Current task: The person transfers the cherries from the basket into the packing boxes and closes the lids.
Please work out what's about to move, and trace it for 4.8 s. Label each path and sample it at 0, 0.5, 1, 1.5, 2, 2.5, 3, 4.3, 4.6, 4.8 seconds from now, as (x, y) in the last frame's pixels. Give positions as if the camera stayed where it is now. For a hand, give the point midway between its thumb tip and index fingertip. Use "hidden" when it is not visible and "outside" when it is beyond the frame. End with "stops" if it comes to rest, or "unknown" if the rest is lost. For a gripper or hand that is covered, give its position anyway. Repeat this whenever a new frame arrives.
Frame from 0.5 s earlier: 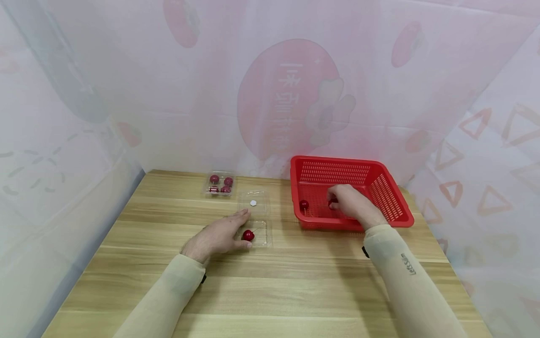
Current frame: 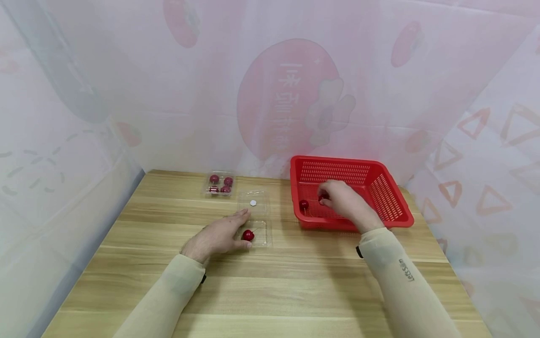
dark red cherry: hidden (313, 193) (297, 198) (281, 209) (271, 220) (265, 229) (261, 234) stops

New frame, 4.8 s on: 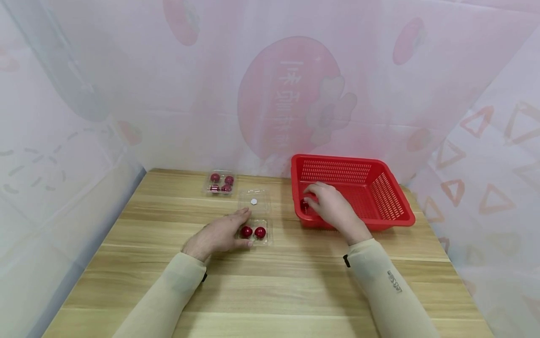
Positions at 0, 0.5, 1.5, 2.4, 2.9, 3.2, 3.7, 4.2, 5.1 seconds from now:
dark red cherry: hidden (319, 200) (321, 205) (325, 206) (326, 205) (325, 202) (320, 195) (311, 194) (287, 203)
right hand: (297, 198) (306, 205) (308, 214) (313, 214) (315, 213) (314, 210) (308, 202) (298, 199) (275, 207)

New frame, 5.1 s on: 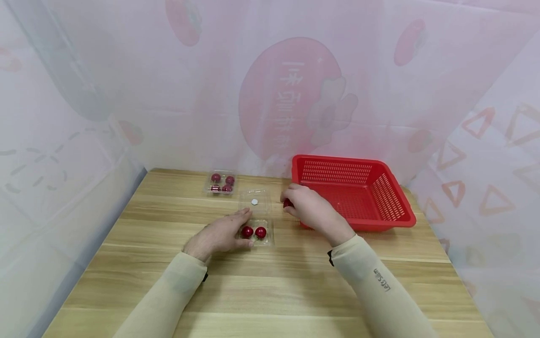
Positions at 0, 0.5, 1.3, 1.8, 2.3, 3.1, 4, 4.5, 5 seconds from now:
dark red cherry: (288, 203) (273, 210) (259, 220) stops
right hand: (276, 207) (262, 214) (249, 221) (248, 223) (249, 219) (273, 198) (300, 193) (296, 202) (296, 206)

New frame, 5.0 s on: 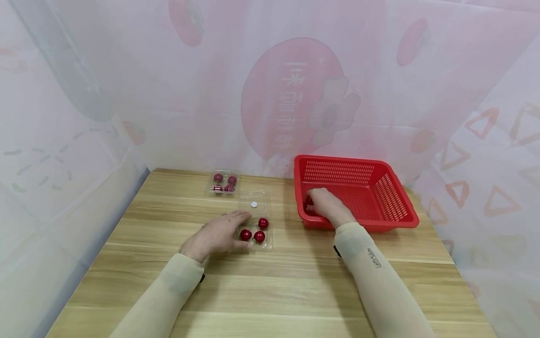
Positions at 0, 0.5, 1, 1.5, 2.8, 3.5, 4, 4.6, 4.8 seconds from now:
dark red cherry: (310, 202) (312, 198) (313, 193) (308, 189) (269, 206) (258, 217) (252, 224) stops
right hand: (298, 206) (301, 202) (301, 196) (297, 192) (260, 208) (250, 218) (248, 219) (255, 230) (257, 233)

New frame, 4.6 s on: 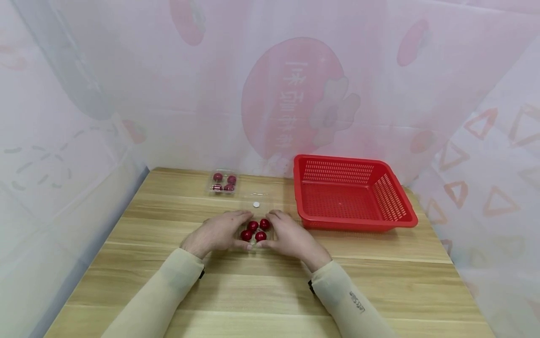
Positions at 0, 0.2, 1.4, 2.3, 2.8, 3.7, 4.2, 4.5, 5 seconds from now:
dark red cherry: (265, 224) (265, 224) (265, 224) (265, 224) (265, 224) (265, 224) (265, 224) (264, 221) (263, 213)
left hand: (246, 229) (248, 227) (254, 187) (254, 183) (253, 191) (252, 223) (250, 232) (248, 231) (246, 226)

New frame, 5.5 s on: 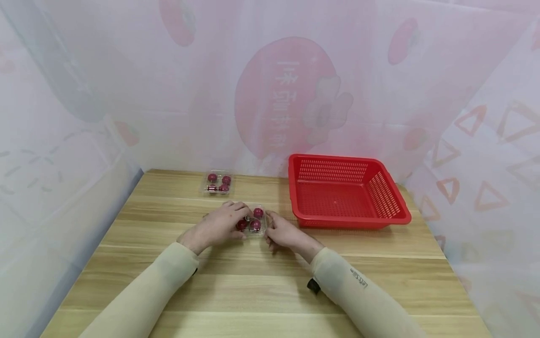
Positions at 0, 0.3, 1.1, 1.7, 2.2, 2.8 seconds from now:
left hand: (243, 226) (243, 227) (236, 216) (235, 212) (234, 212) unknown

